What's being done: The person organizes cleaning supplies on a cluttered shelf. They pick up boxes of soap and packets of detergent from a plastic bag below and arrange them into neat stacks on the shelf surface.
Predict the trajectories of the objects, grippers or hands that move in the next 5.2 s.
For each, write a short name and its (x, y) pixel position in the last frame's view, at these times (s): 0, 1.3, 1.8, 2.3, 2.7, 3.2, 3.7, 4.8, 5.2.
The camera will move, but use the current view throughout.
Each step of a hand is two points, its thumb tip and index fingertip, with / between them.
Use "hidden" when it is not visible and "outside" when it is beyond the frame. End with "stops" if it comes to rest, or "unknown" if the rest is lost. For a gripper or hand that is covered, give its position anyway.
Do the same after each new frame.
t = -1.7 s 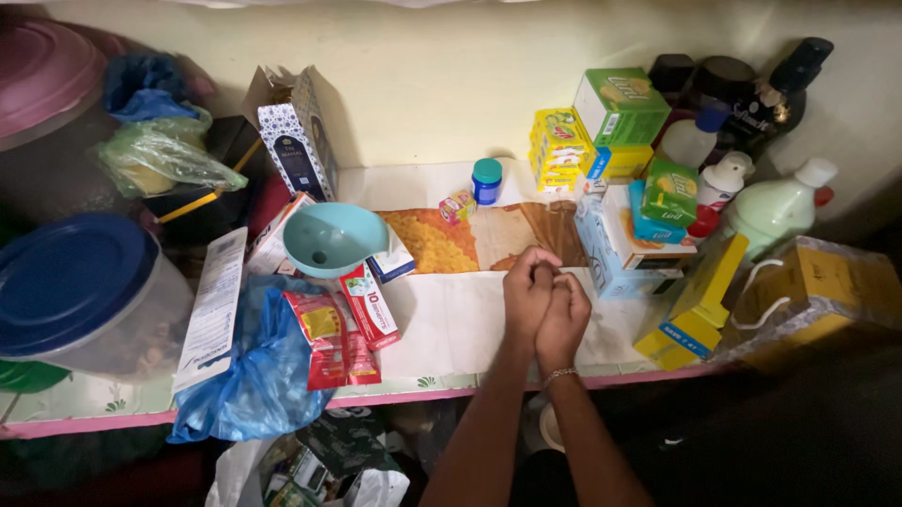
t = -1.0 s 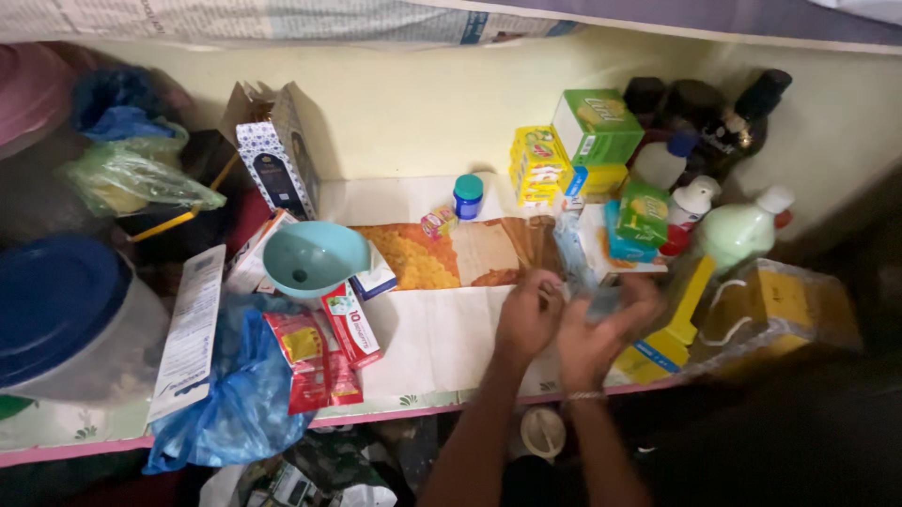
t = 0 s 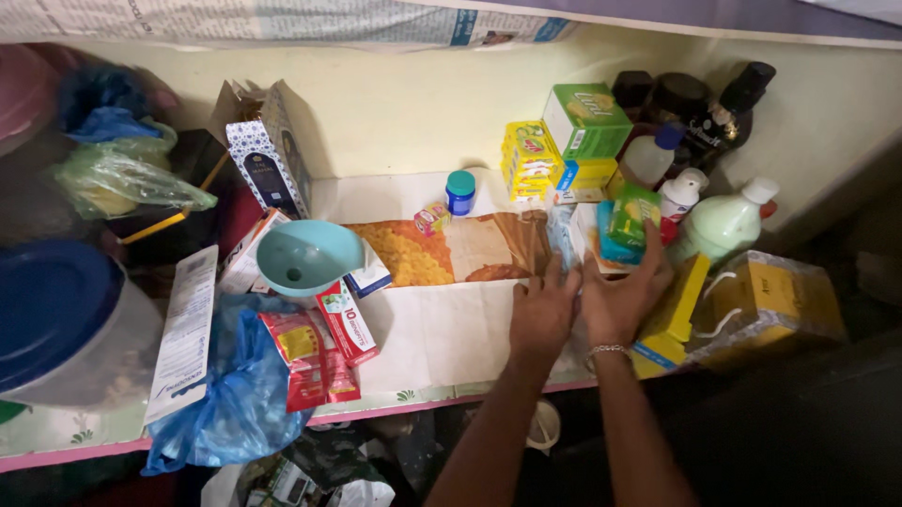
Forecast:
light blue Lux soap box: (562, 242) (558, 238) (489, 229) (512, 247) (501, 240) (505, 240) (505, 240) (508, 236) (527, 227)
white and orange soap box: (595, 242) (593, 230) (570, 279) (569, 288) stops
blue Liril soap bar: (615, 238) (612, 227) (584, 279) stops
green Liril soap bar: (634, 217) (641, 204) (605, 262) (614, 272) hidden hidden hidden hidden hidden
green Liril multipack box: (586, 120) (586, 120) (586, 120) (586, 120) (586, 120) (586, 120) (580, 126) (587, 121) (600, 107)
yellow Cinthol soap box: (582, 172) (582, 172) (582, 172) (582, 172) (582, 172) (577, 174) (572, 173) (574, 165) (569, 136)
left hand: (579, 300)/(573, 269) (570, 269)/(546, 252) (468, 256)/(453, 234) (490, 274)/(472, 252) (481, 274)/(466, 253) (486, 277)/(473, 255) (489, 277)/(475, 254) (484, 272)/(475, 251) (497, 255)/(493, 236)
right hand: (589, 259)/(654, 221) (587, 247)/(658, 211) (563, 297)/(622, 267) (586, 277)/(628, 249) (585, 192)/(589, 182) (567, 190)/(592, 176) (572, 173)/(591, 168) (597, 159)/(592, 164) (564, 169)/(595, 137)

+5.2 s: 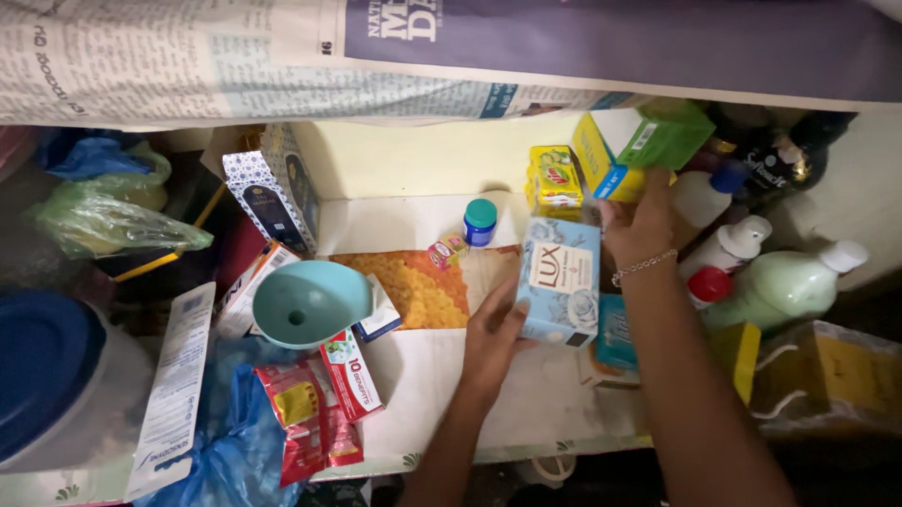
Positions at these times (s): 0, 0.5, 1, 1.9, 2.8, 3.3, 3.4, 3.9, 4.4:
light blue Lux soap box: (561, 280) (594, 271) (609, 231) (600, 207) (587, 179) (595, 204) stops
green Liril multipack box: (654, 135) (685, 128) (680, 132) (661, 137) (666, 135) (656, 134) (655, 135) (652, 141) (664, 133)
yellow Cinthol soap box: (615, 169) (639, 159) (635, 166) (625, 176) (625, 173) (624, 173) (620, 175) (619, 180) (636, 177)
left hand: (523, 307)/(518, 279) (549, 292)/(551, 262) (630, 270)/(599, 241) (619, 255)/(600, 239) (612, 238)/(612, 217) (570, 230)/(569, 217) (541, 222)/(511, 202) (547, 233)/(523, 179) (554, 233)/(528, 180)
right hand: (604, 202)/(643, 166) (693, 150)/(670, 144) (680, 157)/(664, 154) (667, 168)/(646, 167) (613, 199)/(643, 176) (613, 202)/(641, 170) (636, 175)/(643, 161) (626, 203)/(643, 178) (621, 218)/(626, 227)

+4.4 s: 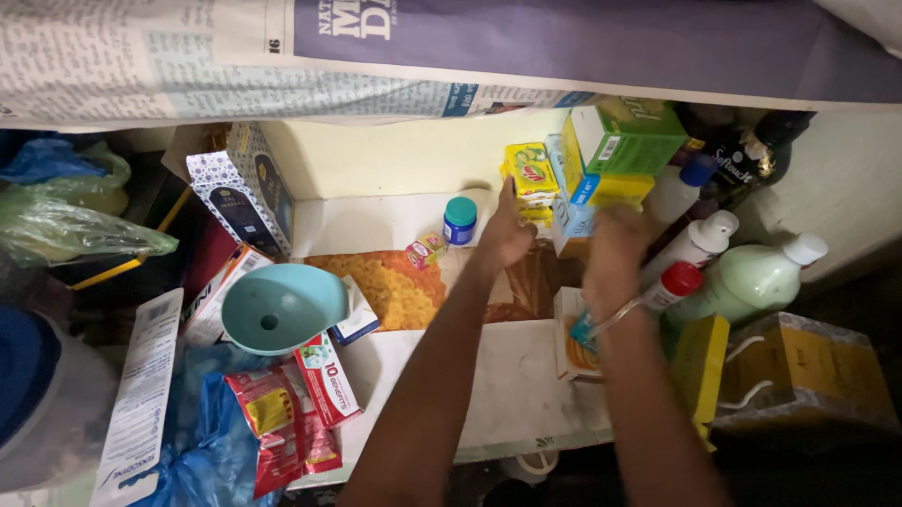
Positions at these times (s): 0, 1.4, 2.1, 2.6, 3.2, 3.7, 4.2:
light blue Lux soap box: (569, 208) (569, 197) (571, 198) (601, 204) stops
white and orange soap box: (575, 341) (575, 341) (575, 341) (575, 341) (619, 349) (640, 314) (667, 293)
blue Liril soap bar: (586, 331) (586, 331) (586, 331) (586, 331) (586, 331) (586, 331) (612, 256)
green Liril soap bar: hidden (649, 336) (649, 336) (649, 336) (649, 336) (659, 332) (612, 343)
left hand: (531, 229)/(504, 176) (585, 201)/(569, 194) (549, 218)/(555, 214) (531, 415)/(527, 376) (591, 377)/(593, 332) (619, 337)/(611, 287) (596, 282)/(604, 254)
right hand: (596, 213)/(602, 221) (583, 212)/(638, 182) (578, 197)/(639, 162) (563, 455)/(577, 421) (582, 386)/(622, 351) (605, 363)/(639, 324) (583, 377)/(612, 346)

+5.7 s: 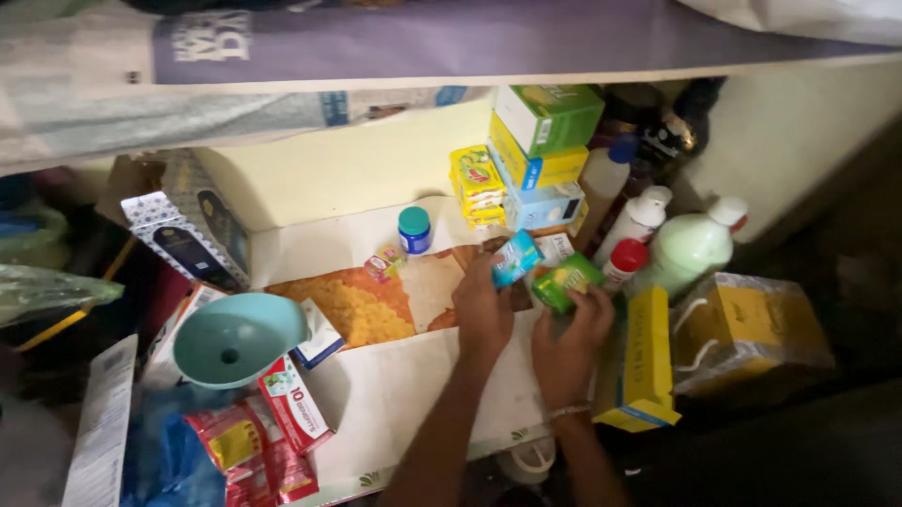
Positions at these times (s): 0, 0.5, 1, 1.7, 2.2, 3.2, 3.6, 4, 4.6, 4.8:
white and orange soap box: (555, 253) (555, 253) (558, 287) (558, 295) (545, 285) stops
blue Liril soap bar: (514, 259) (547, 247) stops
left hand: (502, 288)/(501, 258) (526, 275)/(537, 252) (561, 300)/(530, 250) (539, 338)/(536, 329) outside outside outside outside outside outside
right hand: (547, 313)/(572, 293) (537, 313)/(579, 291) (539, 320)/(586, 288) (548, 319)/(597, 293) (522, 339)/(562, 294) outside outside outside outside outside

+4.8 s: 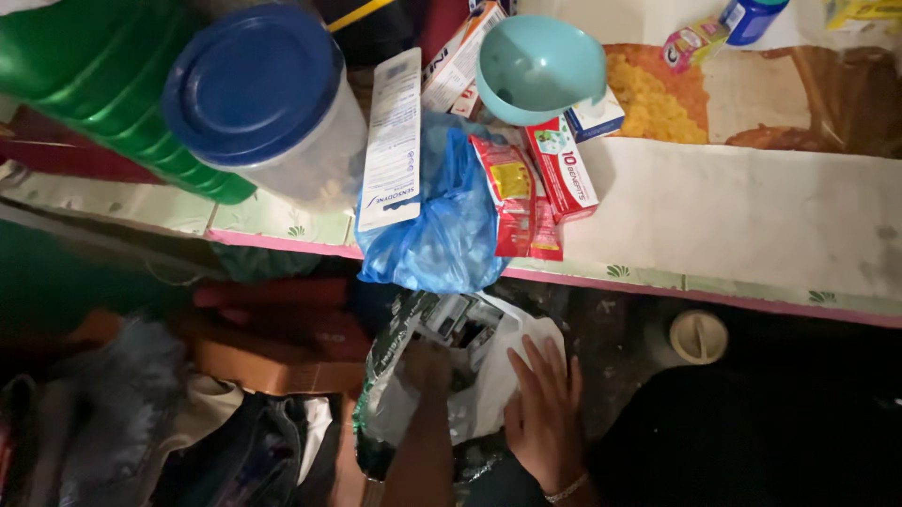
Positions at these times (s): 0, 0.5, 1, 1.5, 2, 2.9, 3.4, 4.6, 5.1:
white plastic shopping bag: (462, 380) (462, 368) (450, 365) stops
green Vim bar packet: hidden hidden hidden hidden (443, 355) (698, 199) (692, 199) (675, 216) (688, 153)
green Vim bar packet: hidden hidden hidden hidden hidden (742, 196) (735, 206) (758, 208) (743, 205)
green Vim bar packet: hidden hidden hidden hidden (460, 333) (825, 217) (856, 215) (868, 207) (868, 207)
left hand: (445, 343)/(433, 350) (477, 320)/(458, 310) (479, 282)/(461, 275) (467, 301)/(454, 294) (445, 359)/(449, 346) (767, 193)/(751, 187) (758, 194)/(715, 187) (742, 196)/(728, 194) (759, 178)/(746, 157)
right hand: (517, 397)/(515, 351) (467, 385)/(455, 374) (463, 289)/(461, 261) (437, 295)/(435, 283) (446, 328)/(451, 301) (870, 213)/(893, 180) (836, 225)/(863, 202) (776, 237)/(839, 204) (743, 265)/(811, 189)

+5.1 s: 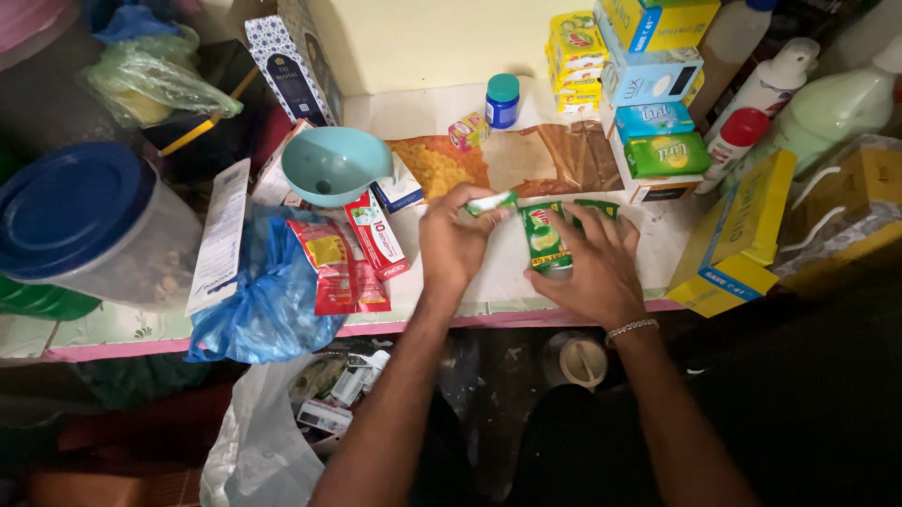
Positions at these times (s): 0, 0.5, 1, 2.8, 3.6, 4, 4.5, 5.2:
white plastic shopping bag: (293, 430) (293, 430) (293, 430) (380, 406) (401, 411) (394, 428) (395, 457) (385, 452)
green Vim bar packet: (490, 204) (499, 237) (496, 231) (493, 223) stops
green Vim bar packet: (547, 235) (544, 229) (543, 223) (561, 197) hidden hidden hidden hidden
left hand: (505, 210)/(491, 197) (501, 275)/(501, 249) (497, 261)/(492, 262) (341, 413)/(339, 406) (370, 376)/(372, 370) (384, 374)/(386, 370) (383, 335)/(385, 333) (376, 352)/(377, 352)

